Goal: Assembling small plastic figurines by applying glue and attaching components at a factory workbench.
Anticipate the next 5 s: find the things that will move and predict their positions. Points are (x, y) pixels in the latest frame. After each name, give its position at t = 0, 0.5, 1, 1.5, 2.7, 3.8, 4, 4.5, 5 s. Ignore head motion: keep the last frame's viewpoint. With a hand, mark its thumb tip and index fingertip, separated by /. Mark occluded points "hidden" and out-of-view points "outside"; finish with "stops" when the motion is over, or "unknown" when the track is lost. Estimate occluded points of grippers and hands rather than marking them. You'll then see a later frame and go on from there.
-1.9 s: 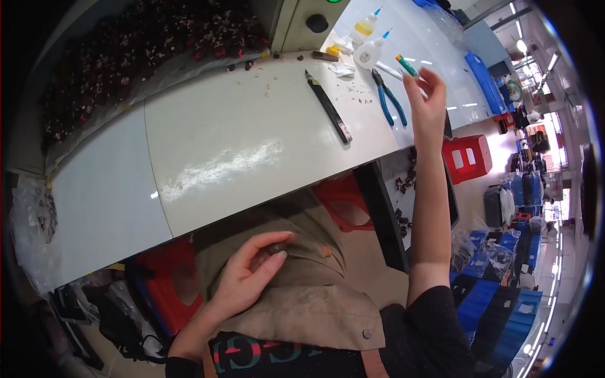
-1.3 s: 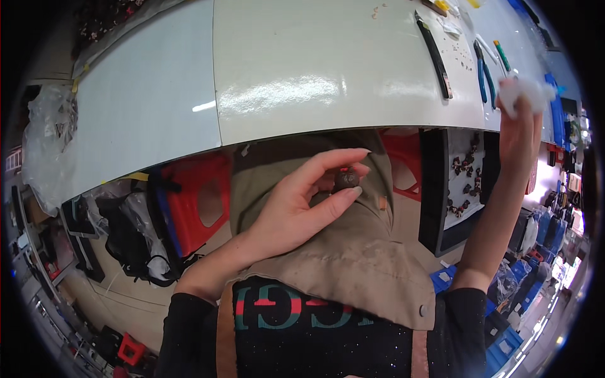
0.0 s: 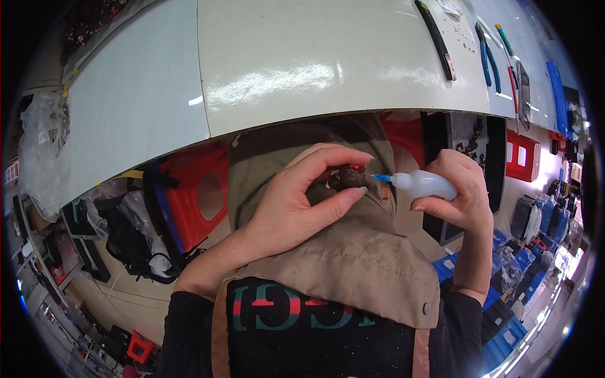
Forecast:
small dark brown plastic figurine: (347, 177) (343, 181) (338, 185) (341, 188) (353, 186) (348, 189) stops
white glue bottle with blue nozzle: (424, 185) (424, 190) (418, 193) (420, 196) (427, 195) (421, 195) stops
left hand: (351, 197)/(363, 159) (348, 200)/(359, 167) (344, 204)/(354, 171) (346, 206)/(355, 170) (353, 201)/(360, 173) (349, 205)/(355, 176) stops
right hand: (410, 216)/(430, 178) (410, 217)/(434, 183) (405, 218)/(429, 187) (406, 221)/(430, 190) (411, 226)/(431, 186) (406, 219)/(427, 188) stops

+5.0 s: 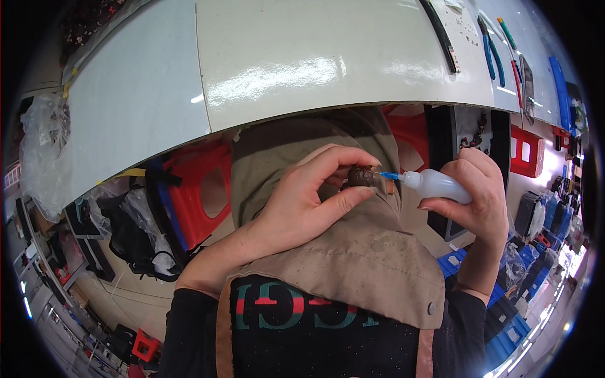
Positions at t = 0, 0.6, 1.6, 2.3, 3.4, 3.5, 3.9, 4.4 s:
small dark brown plastic figurine: (362, 174) (362, 174) (315, 170) (340, 161) (335, 141) (312, 102) (284, 50) (258, 24)
white glue bottle with blue nozzle: (438, 185) (440, 185) (376, 173) (479, 87) (465, 33) (458, 40) (445, 33) (445, 33)
green lighter: (508, 33) (508, 33) (508, 33) (508, 33) (508, 33) (508, 33) (508, 33) (500, 13)
right hand: (423, 209)/(446, 176) (424, 210)/(450, 178) (408, 206)/(436, 180) (521, 132)/(522, 104) (471, 32)/(481, 31) (466, 37)/(477, 35) (519, 41)/(515, 34) (502, 17)/(501, 13)

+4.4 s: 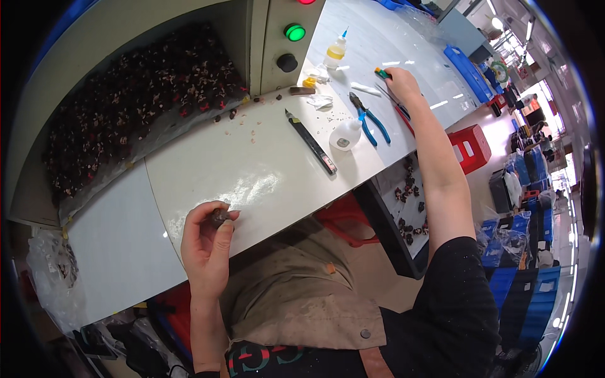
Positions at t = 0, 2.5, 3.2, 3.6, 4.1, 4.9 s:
small dark brown plastic figurine: (218, 216) (204, 228) (214, 224) (218, 223) (219, 247) (298, 268)
green lighter: (384, 74) (372, 94) (382, 108) stops
left hand: (227, 224)/(218, 206) (210, 236)/(204, 216) (221, 231)/(214, 213) (222, 230)/(217, 211) (224, 253)/(216, 233) (299, 274)/(301, 256)
right hand: (386, 78)/(385, 73) (366, 87)/(374, 102) (326, 149)/(335, 132) (330, 146)/(340, 133) (327, 147)/(343, 128) (343, 189)/(345, 173)

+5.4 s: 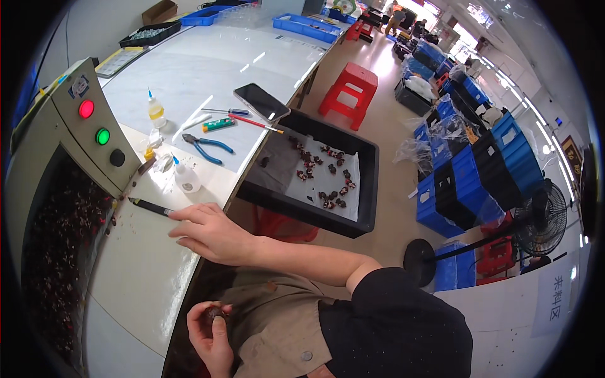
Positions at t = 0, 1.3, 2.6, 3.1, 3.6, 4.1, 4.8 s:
left hand: (218, 317)/(208, 303) (223, 323)/(208, 309) (224, 319)/(206, 313) (210, 317)/(203, 307) (199, 313)/(200, 300) (200, 313)/(201, 295) (215, 319)/(206, 292)
right hand: (185, 245)/(175, 231) (233, 323)/(221, 307) (231, 320)/(216, 307) (231, 319)/(221, 301) (231, 320)/(220, 302) (226, 315)/(221, 303) (222, 295)/(220, 294)

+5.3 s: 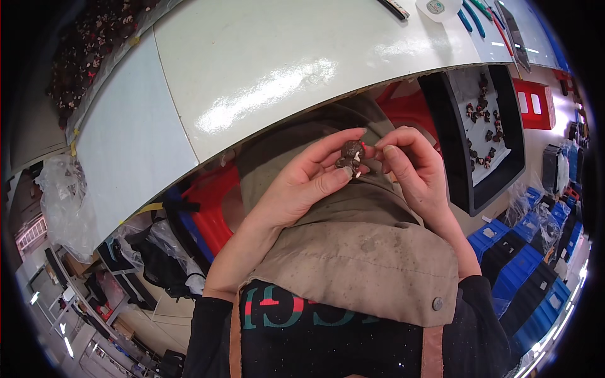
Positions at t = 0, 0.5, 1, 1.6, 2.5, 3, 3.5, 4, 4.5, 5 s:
small dark brown plastic figurine: (351, 158) (345, 167) (343, 163) (339, 157) (343, 164) (349, 165) (340, 159) (344, 160) (350, 165) (363, 179)
white glue bottle with blue nozzle: (439, 7) (439, 7) (444, 0) (478, 154) (426, 176) (430, 179) (470, 138) outside (470, 5) (470, 5)
left hand: (351, 172)/(358, 130) (345, 188)/(351, 135) unknown
right hand: (387, 150)/(381, 144) (490, 76)/(483, 61) (438, 5)/outside (460, 189)/(471, 135) (414, 201)/(433, 168) (417, 199)/(442, 172) (458, 160)/(468, 137) outside (490, 25)/(507, 6) (366, 186)/(362, 155)

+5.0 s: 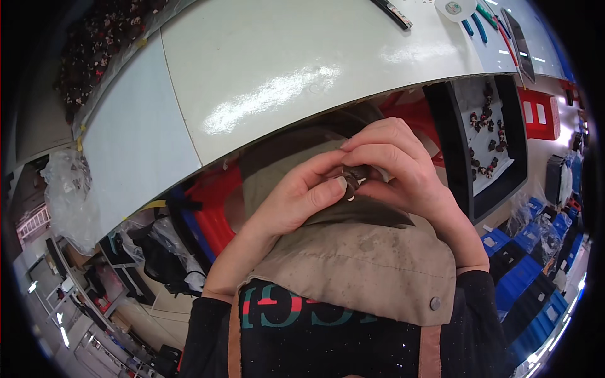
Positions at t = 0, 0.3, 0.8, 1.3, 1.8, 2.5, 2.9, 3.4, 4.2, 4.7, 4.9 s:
small dark brown plastic figurine: (354, 178) (341, 169) (338, 176) (346, 162) (343, 161) (343, 160) (340, 161) (341, 162) (340, 163) (340, 163) (345, 165)
left hand: (341, 181)/(363, 157) (323, 166)/(349, 145) (319, 160)/(345, 149) (330, 138)/(359, 144) (326, 135)/(357, 147) (322, 134)/(356, 147) (321, 135)/(353, 148) (323, 137)/(354, 150) (321, 140)/(352, 150) (321, 140)/(352, 149) (331, 146)/(358, 151)
right hand: (358, 184)/(352, 155) (341, 176)/(345, 145) (334, 185)/(340, 154) (333, 177)/(346, 146) (331, 177)/(345, 145) unknown

